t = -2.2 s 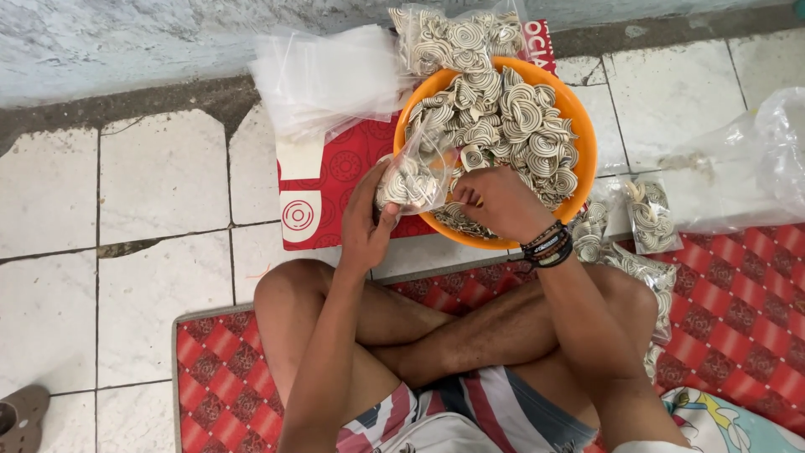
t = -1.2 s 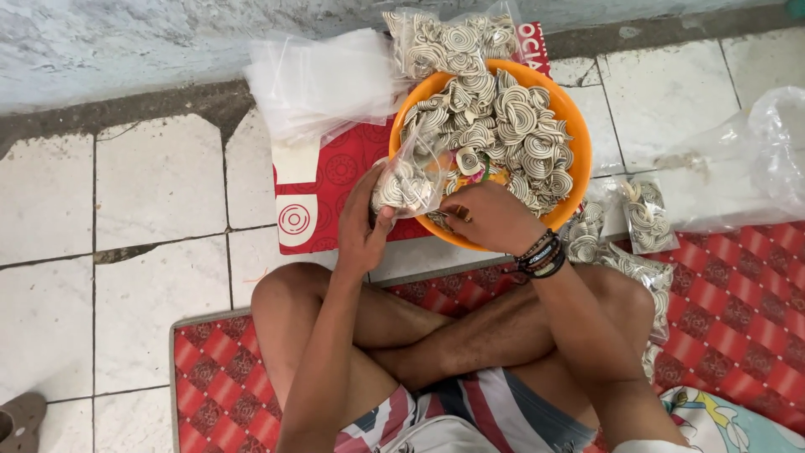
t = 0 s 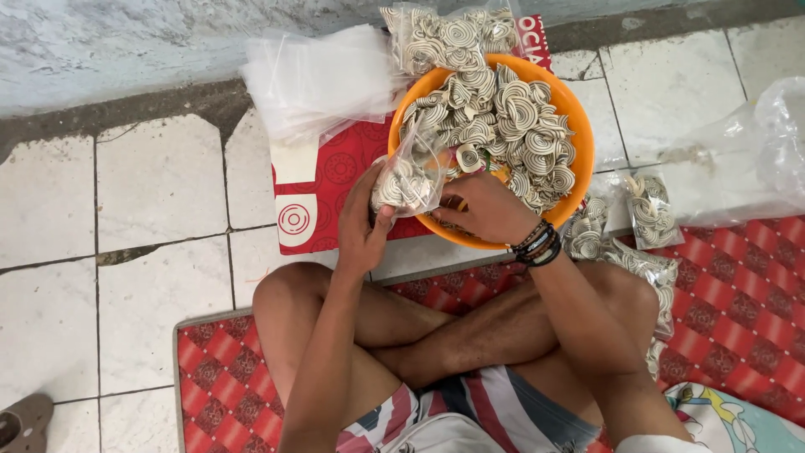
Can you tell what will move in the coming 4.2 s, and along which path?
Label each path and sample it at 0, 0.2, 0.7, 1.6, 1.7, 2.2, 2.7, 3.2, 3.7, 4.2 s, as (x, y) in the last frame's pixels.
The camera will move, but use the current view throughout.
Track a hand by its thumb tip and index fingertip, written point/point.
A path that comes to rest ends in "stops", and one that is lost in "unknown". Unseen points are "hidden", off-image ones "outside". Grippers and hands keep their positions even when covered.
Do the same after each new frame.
clear plastic bag of spiral crackers: (409, 180) (409, 180) (409, 179) (426, 196) stops
handful of spiral crackers: hidden hidden hidden (490, 149) (484, 149) (477, 154) (472, 161) (467, 165) (459, 173) (455, 180)
left hand: (391, 205)/(382, 165) (391, 205)/(382, 164) (391, 204)/(382, 164) (424, 233)/(398, 172) (426, 236)/(400, 173) (424, 234)/(391, 171) (421, 229)/(392, 171) stops
right hand: (440, 208)/(436, 206) (443, 205)/(438, 204) (434, 210)/(434, 205) (488, 143)/(495, 128) (485, 148)/(492, 132) (477, 155)/(483, 133) (472, 163)/(476, 140) (474, 170)/(473, 154) (471, 166)/(468, 158) (472, 171)/(465, 162)

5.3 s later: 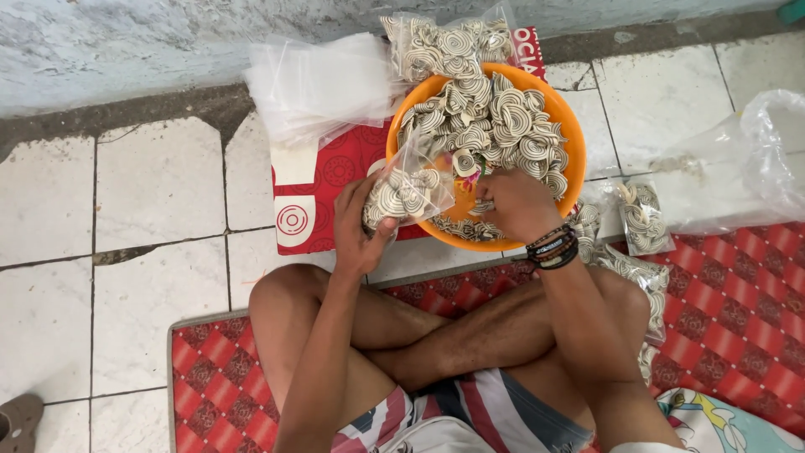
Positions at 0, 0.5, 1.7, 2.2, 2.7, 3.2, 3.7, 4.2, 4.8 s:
right hand: (483, 217)/(481, 200) (468, 217)/(467, 206) (451, 217)/(462, 207) (459, 177)/(456, 163) (445, 192)/(445, 176) (443, 197)/(446, 180) (442, 203)/(441, 183) (433, 214)/(438, 192) (446, 205)/(444, 189)

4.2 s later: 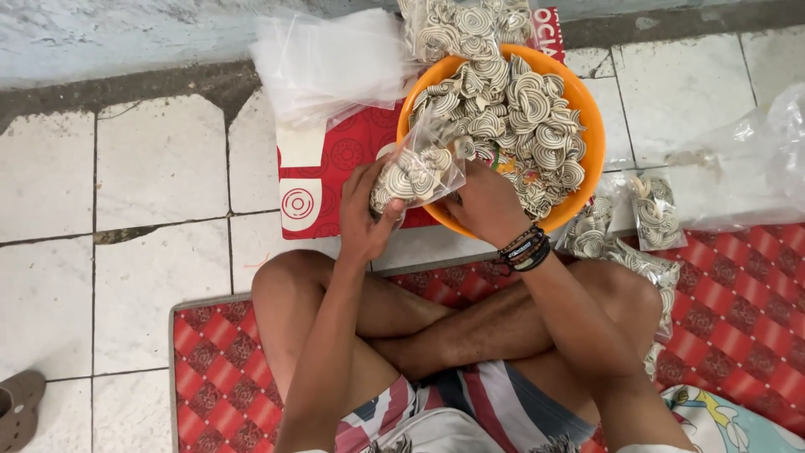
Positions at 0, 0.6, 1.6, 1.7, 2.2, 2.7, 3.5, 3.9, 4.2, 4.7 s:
left hand: (403, 200)/(389, 157) (402, 196)/(387, 157) (399, 191)/(379, 156) (399, 190)/(379, 156) (397, 191)/(379, 156) (399, 191)/(379, 158) (399, 194)/(384, 165) (409, 204)/(396, 167) (409, 203)/(395, 165) (418, 208)/(402, 166)
right hand: (445, 203)/(451, 181) (459, 194)/(457, 178) (450, 205)/(446, 189) (452, 204)/(447, 189) (447, 196)/(449, 183) (456, 204)/(446, 188) (483, 150)/(484, 135) (478, 151)/(478, 131) (479, 154)/(478, 135) (471, 154)/(472, 127)

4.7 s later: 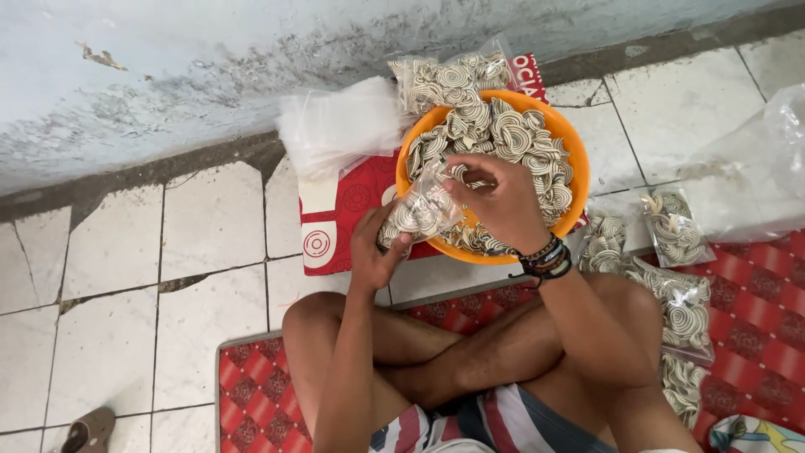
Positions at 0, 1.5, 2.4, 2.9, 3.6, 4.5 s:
clear plastic bag of spiral crackers: (423, 209) (335, 214) (369, 208) (373, 210) (377, 210) (415, 220)
left hand: (412, 235)/(400, 201) (313, 231)/(344, 201) (376, 240)/(367, 210) (379, 242)/(372, 213) (382, 241)/(373, 212) (413, 251)/(393, 207)
right hand: (446, 183)/(448, 161) (456, 205)/(456, 184) (462, 245)/(457, 226) (461, 233)/(455, 225) (456, 236)/(455, 233) (459, 170)/(476, 158)

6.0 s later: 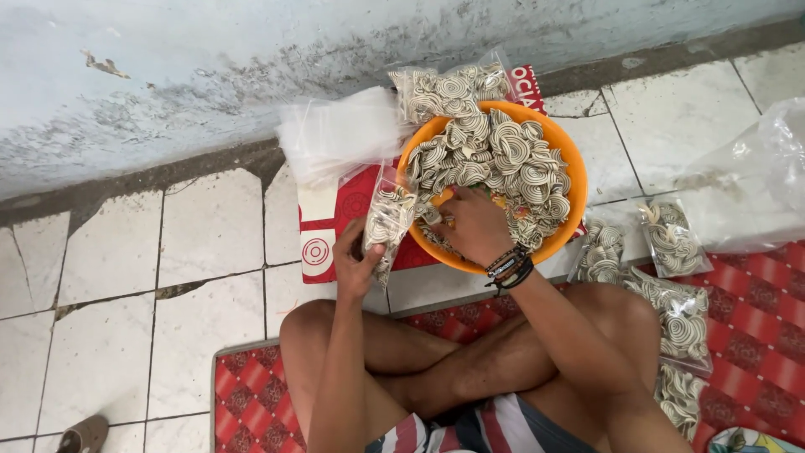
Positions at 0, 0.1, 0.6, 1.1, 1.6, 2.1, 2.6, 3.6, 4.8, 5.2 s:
clear plastic bag of spiral crackers: (390, 216) (390, 217) (389, 217) (388, 218) (388, 220) (391, 220) (400, 223) (410, 225) stops
spiral cracker piece: hidden hidden hidden hidden hidden hidden (448, 219) (432, 189) hidden hidden
left hand: (389, 246)/(381, 217) (388, 246)/(380, 218) (389, 247)/(379, 218) (388, 247)/(378, 218) (388, 247)/(377, 216) (390, 248)/(378, 217) (403, 250)/(382, 215) (412, 254)/(390, 214) stops
right hand: (434, 225)/(443, 214) (440, 220)/(444, 215) (433, 220)/(437, 214) (465, 200)/(462, 194) (451, 233)/(449, 234) (448, 229)/(446, 231) (462, 212)/(459, 215) (449, 193)/(443, 183) (443, 202)/(420, 200) (432, 211)/(419, 226)

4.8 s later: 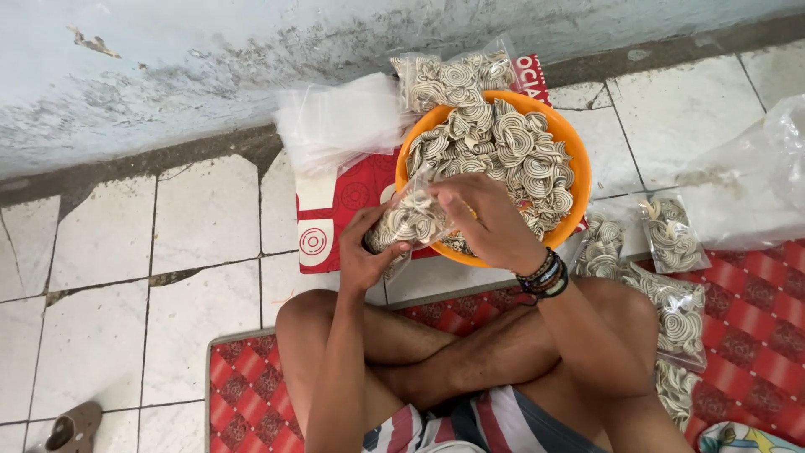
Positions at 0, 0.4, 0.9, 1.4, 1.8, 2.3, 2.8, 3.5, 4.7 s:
left hand: (414, 249)/(393, 205) (414, 249)/(392, 205) (411, 247)/(393, 206) (411, 246)/(390, 205) (413, 247)/(391, 207) (413, 246)/(390, 205) (411, 243)/(387, 202) (406, 239)/(381, 201) (445, 220)/(431, 202)
right hand: (448, 193)/(423, 190) (438, 202)/(422, 216) (438, 205)/(423, 219) (446, 198)/(427, 219) (420, 234)/(419, 235) (442, 204)/(446, 203) (438, 210)/(417, 214) (423, 233)/(425, 231) (470, 198)/(464, 194)

